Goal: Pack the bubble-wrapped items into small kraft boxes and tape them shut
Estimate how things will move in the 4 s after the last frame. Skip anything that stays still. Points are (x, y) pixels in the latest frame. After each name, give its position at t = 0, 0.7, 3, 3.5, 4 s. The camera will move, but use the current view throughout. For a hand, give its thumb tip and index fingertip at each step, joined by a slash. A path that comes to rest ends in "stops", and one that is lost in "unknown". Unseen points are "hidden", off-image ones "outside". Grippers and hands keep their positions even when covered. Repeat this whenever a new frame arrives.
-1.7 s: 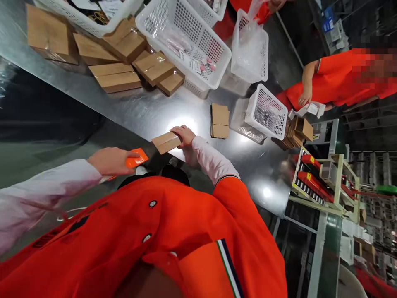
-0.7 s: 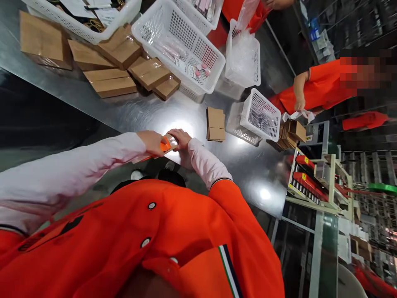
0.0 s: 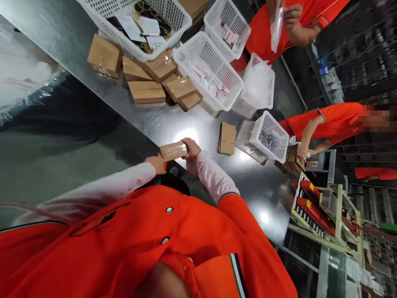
orange tape dispenser: (154, 161) (124, 171) (171, 123) stops
small kraft box: hidden hidden (201, 149) (204, 153) (212, 157)
right hand: (184, 156)/(180, 141) (199, 118)/(206, 112) unknown

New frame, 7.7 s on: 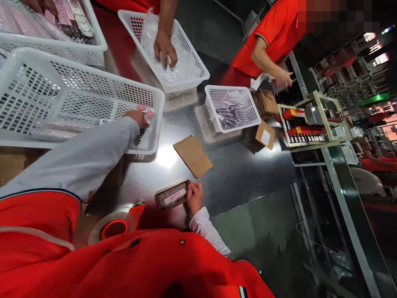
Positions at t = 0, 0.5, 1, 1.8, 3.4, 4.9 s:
orange tape dispenser: (117, 227) (117, 227) (117, 227) (117, 227) (159, 237) (163, 273)
small kraft box: (173, 196) (171, 197) (171, 196) (166, 192) (170, 199) (168, 208)
small packet of pink round pieces: (146, 113) (143, 152) (174, 189) (168, 190) hidden hidden
left hand: (148, 119)/(141, 122) (150, 153)/(145, 151) (171, 213)/(163, 213) (175, 197)/(168, 198) (170, 233)/(156, 219) (172, 276)/(157, 255)
right hand: (190, 186)/(187, 181) (184, 182)/(181, 177) (181, 180)/(178, 178) (174, 193)/(177, 190) (170, 188)/(169, 184) (166, 215)/(162, 197)

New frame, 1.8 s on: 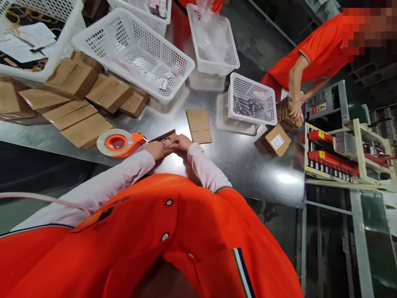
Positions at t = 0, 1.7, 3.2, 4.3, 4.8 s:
orange tape dispenser: (119, 143) (142, 168) (130, 191) (134, 187) (135, 187)
small kraft box: (164, 142) (165, 153) (160, 159) (155, 163) (156, 161)
left hand: (169, 149)/(164, 150) (151, 169)/(146, 156) (136, 197)/(133, 178) (139, 193)/(137, 177) (138, 194)/(137, 178)
right hand: (169, 147)/(173, 145) (168, 143)/(170, 142) (156, 163)/(160, 147) (155, 159)/(158, 149) (153, 157)/(162, 146)

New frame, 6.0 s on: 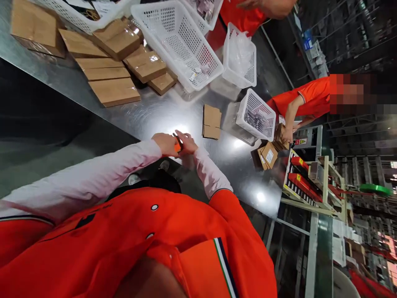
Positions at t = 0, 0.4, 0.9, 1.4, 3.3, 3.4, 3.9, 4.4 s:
orange tape dispenser: (174, 147) (127, 167) (135, 160) (169, 146) (143, 123) (141, 111) stops
small kraft box: (177, 144) (165, 149) (164, 147) (174, 144) hidden hidden hidden hidden
small kraft box: hidden hidden hidden hidden (213, 116) (215, 116) (181, 133) (181, 132)
left hand: (178, 153)/(176, 145) (138, 170)/(140, 158) (133, 169)/(141, 155) (170, 152)/(171, 144) (146, 135)/(153, 123) (153, 125)/(156, 113) (191, 123)/(188, 112) (186, 116)/(184, 118)
right hand: (181, 155)/(175, 133) (177, 152)/(168, 139) (168, 159)/(162, 138) (173, 155)/(165, 136) (203, 125)/(208, 122) (205, 124)/(209, 123) unknown

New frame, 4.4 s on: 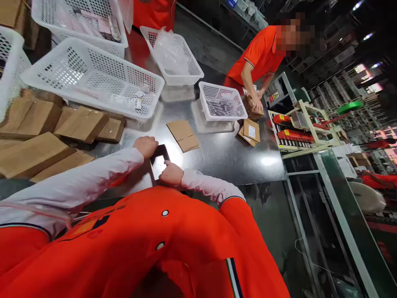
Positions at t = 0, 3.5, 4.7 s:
left hand: (155, 147)/(155, 148) (146, 94)/(136, 95) (163, 172)/(160, 169)
right hand: (160, 178)/(164, 183) (176, 162)/(176, 156) (163, 164)/(162, 162)

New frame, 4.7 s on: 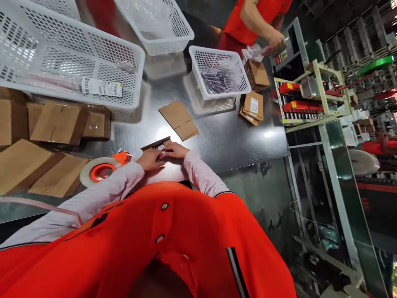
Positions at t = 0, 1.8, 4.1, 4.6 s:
orange tape dispenser: (104, 171) (125, 181) hidden (132, 229)
small kraft box: (158, 150) (153, 162) (158, 157) (150, 177)
left hand: (165, 163)/(161, 160) (126, 181)/(119, 171) unknown
right hand: (162, 155)/(161, 152) (156, 148)/(155, 147) (169, 162)/(150, 150) (162, 172)/(144, 169)

